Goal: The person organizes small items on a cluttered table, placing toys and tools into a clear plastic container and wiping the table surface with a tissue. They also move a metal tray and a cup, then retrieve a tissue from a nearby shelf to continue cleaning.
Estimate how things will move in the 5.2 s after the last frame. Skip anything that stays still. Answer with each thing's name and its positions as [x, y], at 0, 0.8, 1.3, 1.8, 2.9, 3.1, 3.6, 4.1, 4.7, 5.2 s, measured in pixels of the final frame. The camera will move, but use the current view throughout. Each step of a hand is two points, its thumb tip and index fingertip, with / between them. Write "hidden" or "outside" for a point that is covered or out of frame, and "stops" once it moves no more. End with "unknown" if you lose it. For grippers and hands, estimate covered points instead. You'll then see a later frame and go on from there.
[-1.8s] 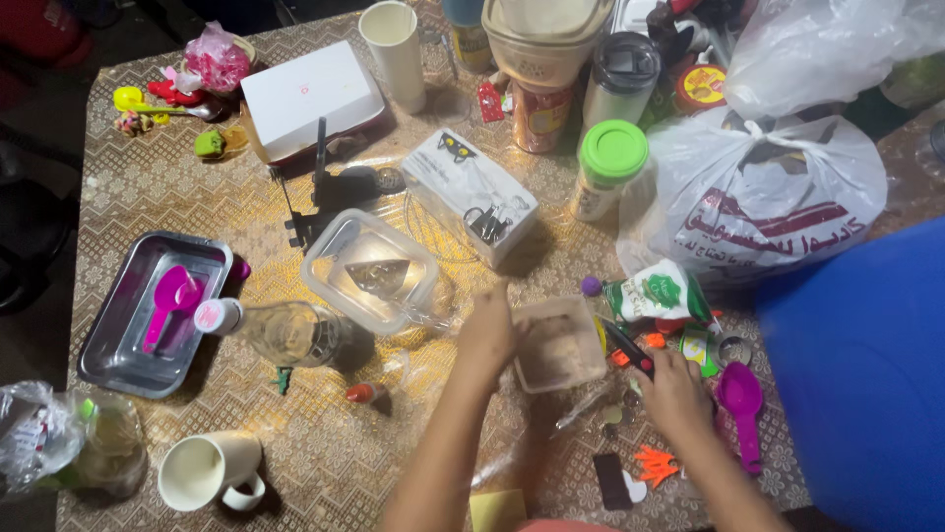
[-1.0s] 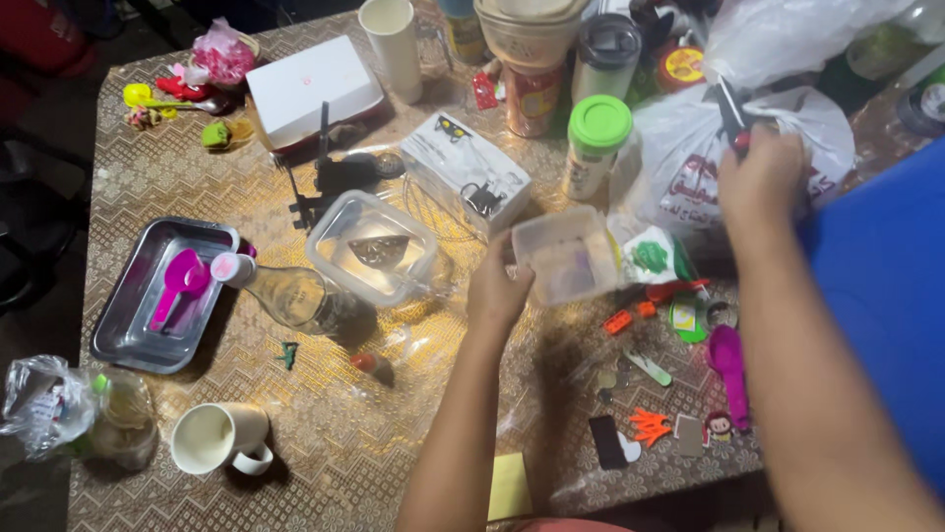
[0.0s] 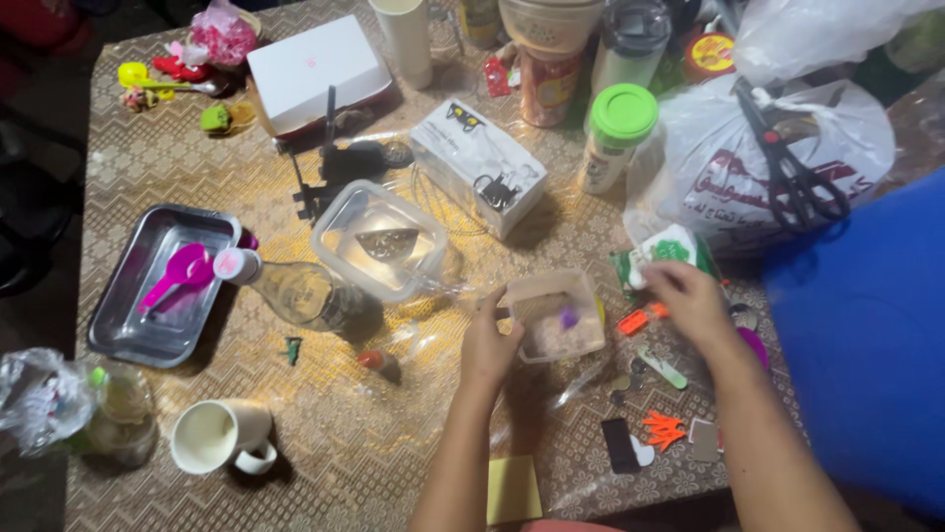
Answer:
small translucent plastic tub: [554, 315] [557, 311] [561, 312] [564, 314] [572, 314] [571, 313] [579, 316] [576, 314] [586, 315] [578, 323]
ridged orange toy block: [632, 322] [646, 315] [581, 341] [581, 341] [581, 341] [581, 341] [581, 341] hidden hidden hidden
small orange toy piece: [660, 309] [647, 315] [637, 320] [560, 347] [560, 347] [560, 347] [560, 347] hidden hidden hidden
green toy with yellow-white label: [705, 315] [705, 315] [705, 315] hidden [692, 327] [687, 317] [719, 324] [580, 332] stops
left hand: [520, 326]/[501, 286] [524, 322]/[504, 282] [530, 323]/[506, 284] [535, 321]/[507, 286] [544, 321]/[519, 284] [542, 322]/[517, 286] [550, 324]/[522, 288] [549, 315]/[521, 284] [558, 320]/[531, 284] [550, 322]/[525, 287]
right hand: [639, 287]/[640, 270] [636, 316]/[651, 304] [627, 315]/[643, 296] [632, 321]/[642, 300] [667, 352]/[717, 315] [663, 339]/[704, 308] [672, 323]/[731, 298] [668, 308]/[681, 301] [695, 388]/[708, 389] [696, 413]/[707, 406]

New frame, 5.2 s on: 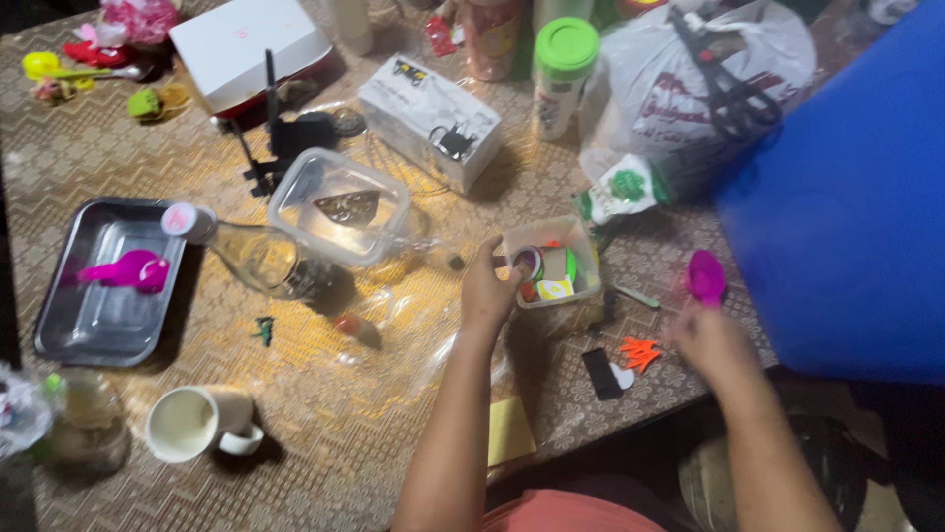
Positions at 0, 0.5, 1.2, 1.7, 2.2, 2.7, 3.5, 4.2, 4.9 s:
small translucent plastic tub: [551, 262] [540, 262] [528, 270] [527, 270] [530, 274] [596, 260] [647, 247] [673, 240] [631, 246]
flat black rectangle: [601, 372] [601, 372] [592, 359] [612, 288] [672, 249] [672, 249] [672, 249] [672, 249] hidden
large magenta measuring scoop: [706, 281] [706, 281] [706, 281] [706, 281] [706, 281] [706, 281] [706, 281] [632, 330] [341, 168]
left hand: [525, 263]/[496, 232] [511, 274]/[485, 242] [497, 280]/[471, 250] [499, 283]/[471, 252] [499, 287]/[475, 254] [567, 267]/[546, 232] [623, 248]/[601, 214] [651, 238]/[622, 212] [333, 260]/[331, 246]
right hand: [664, 335]/[673, 328] [632, 350]/[644, 336] [589, 373]/[613, 351] [598, 299]/[616, 286] [637, 282]/[638, 271] [715, 320]/[719, 338] [740, 254]/[745, 248] [662, 358]/[649, 331] [355, 191]/[345, 154]

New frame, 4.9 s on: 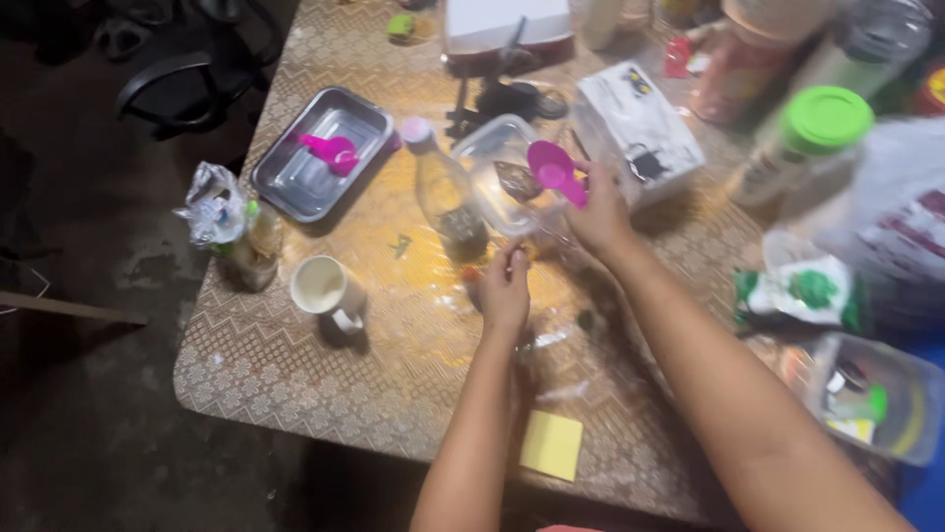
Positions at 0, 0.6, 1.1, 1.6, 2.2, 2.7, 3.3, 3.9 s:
large magenta measuring scoop: [557, 170] [561, 206] [405, 251] [297, 181] stops
clear glass bottle with white-pink cap: [443, 195] [443, 195] [443, 195] [443, 195] [460, 217] [487, 196] [743, 200] [806, 205]
left hand: [521, 252]/[522, 237] [408, 221]/[413, 212] [310, 242]/[317, 232] [330, 222]/[326, 197] [469, 246]/[419, 197] [493, 245]/[438, 173] [749, 253]/[719, 166] [817, 246]/[791, 172]
right hand: [568, 199]/[577, 162] [572, 224]/[566, 185] [403, 268]/[415, 261] [346, 218]/[333, 188] [423, 182]/[416, 153] [442, 151]/[486, 126] [852, 171]/[816, 94] [918, 156]/[898, 123]

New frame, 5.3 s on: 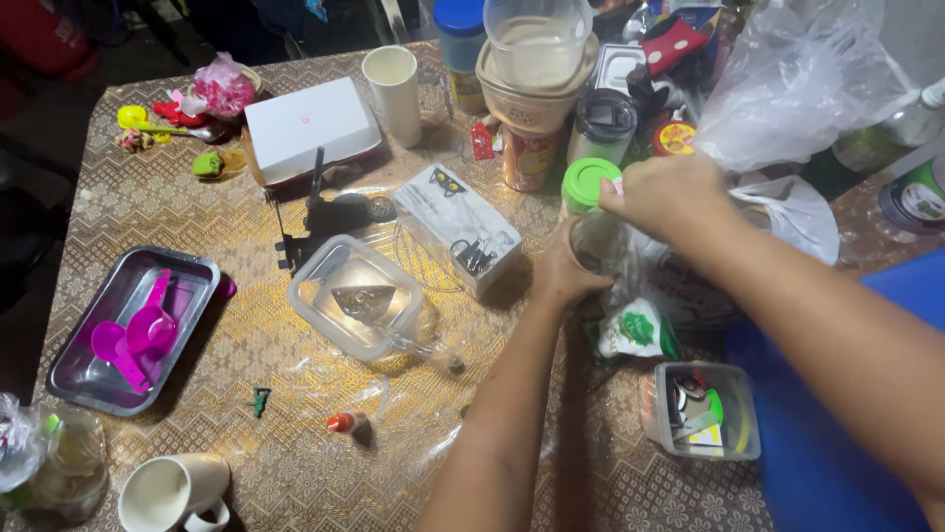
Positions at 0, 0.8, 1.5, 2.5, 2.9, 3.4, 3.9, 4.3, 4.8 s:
clear glass bottle with white-pink cap: [600, 241] [583, 269] [610, 270] stops
crumpled beige tissue: hidden hidden hidden hidden [317, 209] [69, 390] outside outside outside
white ceramic mug: [170, 492] [170, 492] [170, 492] [170, 492] [170, 492] [170, 492] [170, 492] [170, 492] [161, 471]
left hand: [617, 283]/[583, 217] [598, 285]/[559, 209] [302, 209]/[305, 203] [241, 215]/[242, 210] [257, 276]/[268, 277] [102, 400]/[83, 391] outside [13, 447]/[10, 430] [106, 496]/[113, 493]
right hand: [607, 187]/[649, 194] [537, 218]/[583, 204] [372, 205]/[361, 182] [355, 151]/[363, 163] [356, 229]/[383, 226] [196, 401]/[214, 376] outside outside [216, 425]/[231, 435]

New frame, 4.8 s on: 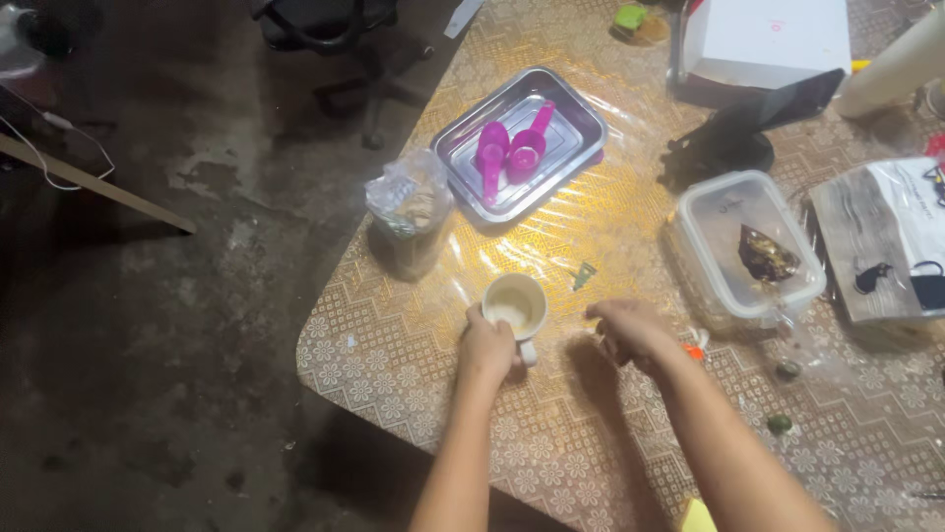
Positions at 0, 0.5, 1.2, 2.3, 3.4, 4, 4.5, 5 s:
white ceramic mug: [514, 307] [547, 125] [559, 131] stops
brown patterned oval shell: hidden hidden [642, 200] [621, 186] [634, 204] stops
metal fork: hidden hidden hidden hidden [675, 20] [632, 75] [498, 149] [498, 149]
left hand: [499, 310]/[481, 302] [531, 141]/[497, 132] [569, 148]/[558, 130] [558, 199]/[558, 178] [662, 37]/[665, 21] [616, 27]/outside [484, 143]/[480, 125] [578, 4]/outside
right hand: [591, 306]/[594, 322] [600, 283]/[600, 287] [622, 212]/[637, 187] [604, 198]/[615, 171] [683, 68]/[684, 60] [662, 30]/[663, 36] [584, 29]/[582, 21] [608, 18]/outside

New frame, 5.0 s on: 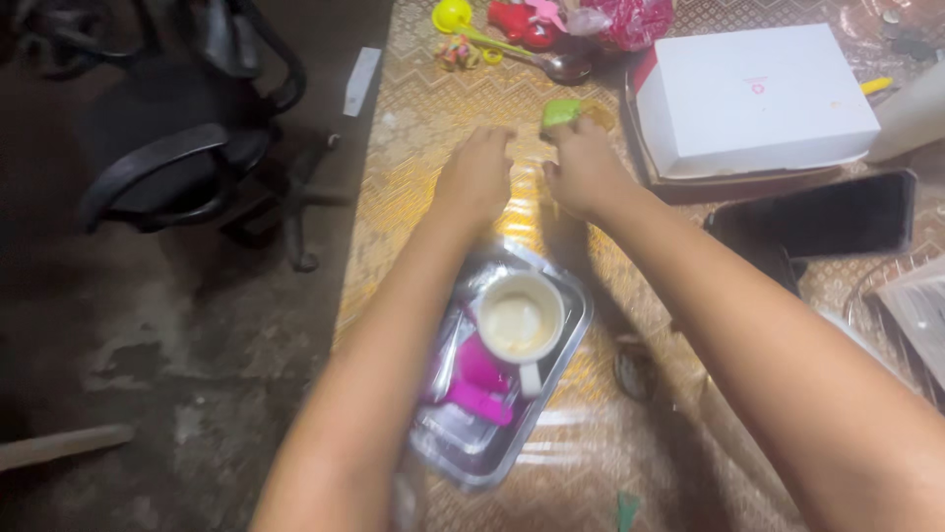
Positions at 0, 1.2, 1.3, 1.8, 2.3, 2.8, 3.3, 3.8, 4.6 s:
brown patterned oval shell: [635, 369] [635, 369] [635, 369] [635, 369] [635, 369] [635, 369] [678, 398] outside hidden
metal spoon with green handle: [529, 56] [441, 188] [426, 254] [435, 488] outside outside outside hidden hidden
green toy soldier: [626, 511] [626, 511] [626, 511] [626, 511] [626, 511] [618, 467] hidden hidden hidden
left hand: [507, 161]/[510, 134] [404, 226]/[403, 222] [398, 292]/[387, 287] [498, 413]/[483, 378] outside/[619, 503] outside/[610, 517] outside outside unknown
right hand: [548, 166]/[549, 131] [580, 236]/[602, 194] [588, 285]/[609, 244] [702, 481]/[724, 429] outside [637, 501]/[656, 453] [662, 454]/[680, 430] outside unknown

